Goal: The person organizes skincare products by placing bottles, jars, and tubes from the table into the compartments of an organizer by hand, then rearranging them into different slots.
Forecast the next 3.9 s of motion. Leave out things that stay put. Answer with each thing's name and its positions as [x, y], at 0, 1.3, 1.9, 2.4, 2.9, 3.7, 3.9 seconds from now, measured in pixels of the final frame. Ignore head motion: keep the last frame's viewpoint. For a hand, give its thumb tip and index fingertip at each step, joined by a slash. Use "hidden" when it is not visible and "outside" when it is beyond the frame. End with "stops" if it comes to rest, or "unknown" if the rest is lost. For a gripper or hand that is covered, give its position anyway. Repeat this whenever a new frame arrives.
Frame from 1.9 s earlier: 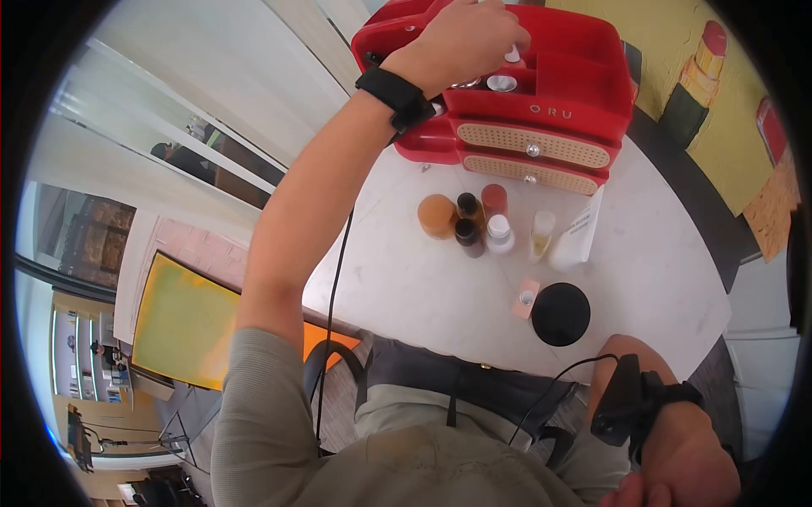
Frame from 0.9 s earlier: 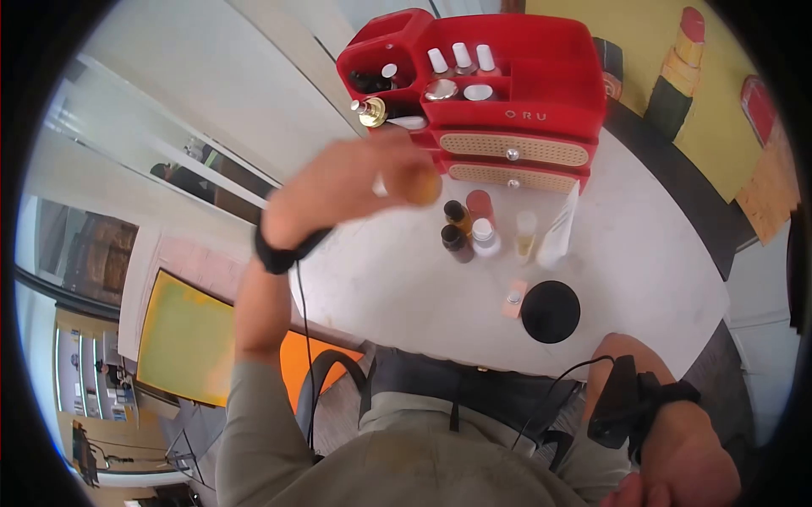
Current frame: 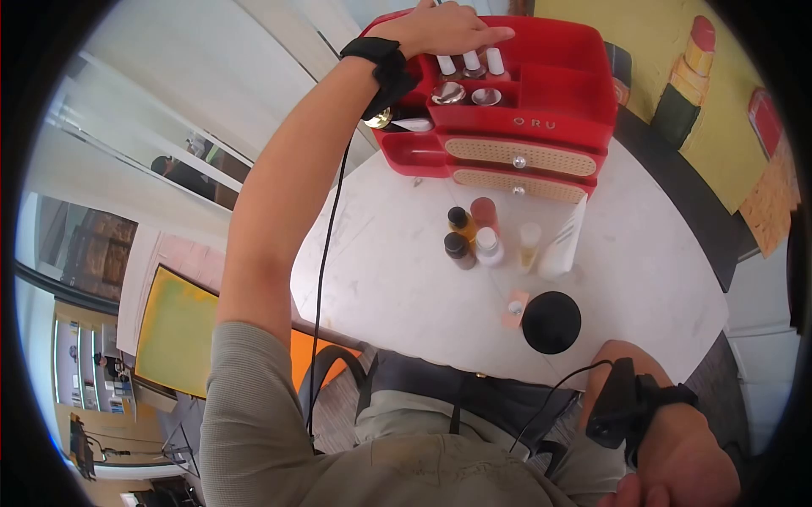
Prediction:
amber oil bottle with black cap: [462, 223] [499, 29] [496, 31] stops
dark brown bottle with black cap: [459, 250] [459, 250] [459, 250] [459, 250] [459, 240] [492, 32] hidden
left hand: [501, 38]/[488, 45] [485, 2]/outside [488, 23]/[498, 20] [478, 156]/[481, 129] [449, 235]/[437, 213] [481, 29]/[486, 22] [519, 91]/[533, 67]

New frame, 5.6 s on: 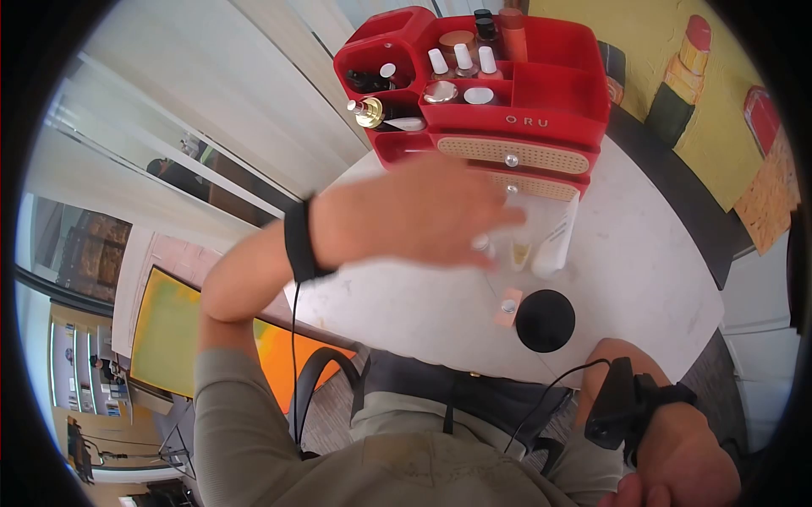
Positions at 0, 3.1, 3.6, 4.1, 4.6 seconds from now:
white pump bottle: [483, 245] [521, 47] stops
slim clear bottle: [520, 248] [520, 248] [520, 248] [519, 256] [550, 36]
left hand: [478, 257]/[508, 218] [524, 35]/[530, 40] [549, 103]/[555, 92] [516, 232]/[523, 214] outside
right hand: [663, 499]/[671, 490] outside outside outside outside

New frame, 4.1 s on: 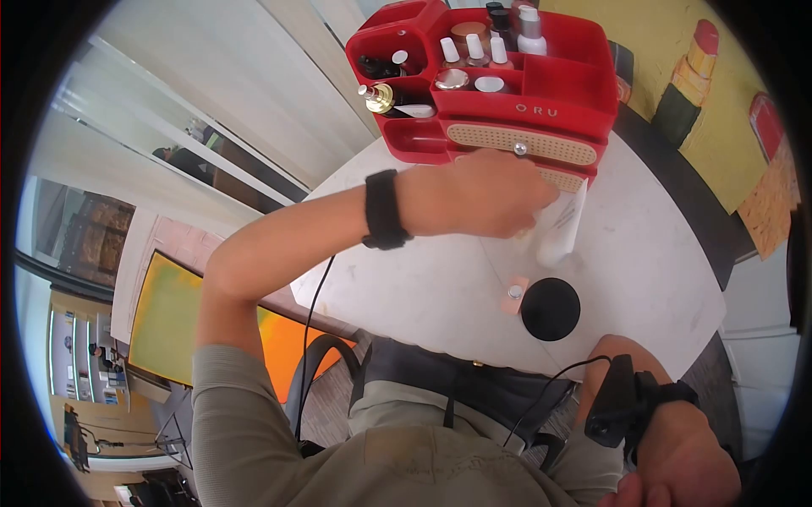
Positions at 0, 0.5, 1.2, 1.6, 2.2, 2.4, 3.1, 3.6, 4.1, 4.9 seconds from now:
slim clear bottle: [528, 242] [562, 30] [553, 29] stops
large white tube: [562, 232] [562, 232] [562, 232] [575, 226] [568, 13] [572, 18] [585, 32] [580, 26] stops
square peach foundation bottle: [514, 295] [514, 295] [514, 295] [514, 295] [514, 295] [514, 295] [514, 295] [514, 295] [514, 299] [537, 67]
left hand: [524, 220]/[532, 201] outside [591, 172]/[621, 114] [563, 254]/[595, 202] outside unknown
right hand: outside outside outside outside outside/[611, 506] unknown

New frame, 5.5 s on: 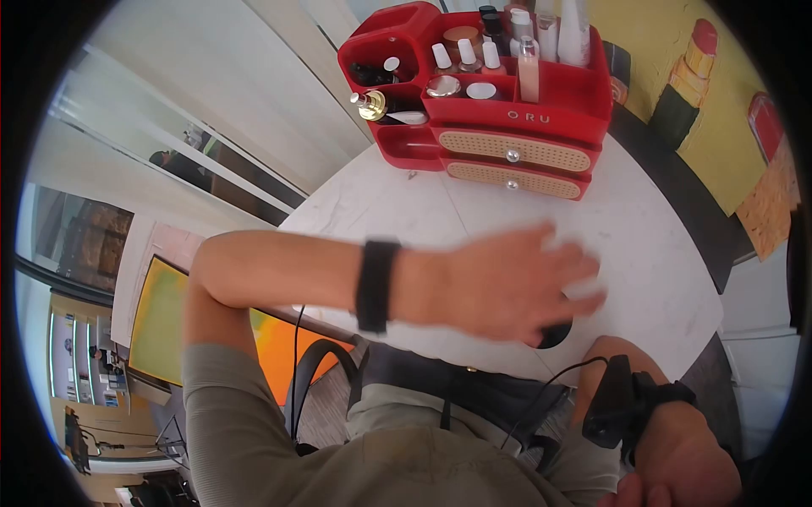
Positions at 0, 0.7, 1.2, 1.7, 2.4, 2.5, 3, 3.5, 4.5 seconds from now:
wide jar with black lid: [552, 327] [590, 228] [579, 76] [585, 99] [562, 88] [562, 88] [562, 88] [562, 88] [579, 158]
left hand: [539, 318]/[591, 283] [555, 248]/[615, 189] [577, 107]/[589, 57] [572, 153]/[596, 116] [497, 243]/[506, 260] [497, 244]/[505, 262] [495, 246]/[500, 259] [205, 333]/[210, 317] [255, 349]/[245, 317]

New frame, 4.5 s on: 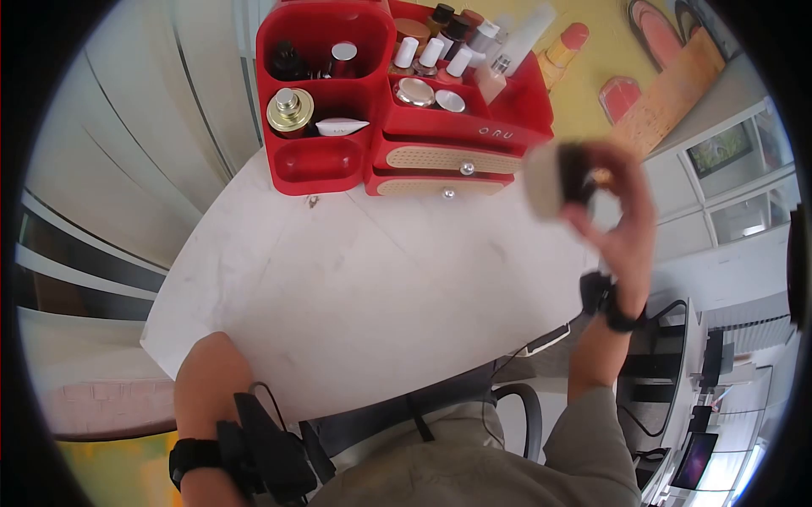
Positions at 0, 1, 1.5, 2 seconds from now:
wide jar with black lid: [561, 179] [477, 273] stops
right hand: [556, 207]/[583, 147] [492, 95]/[509, 66] unknown

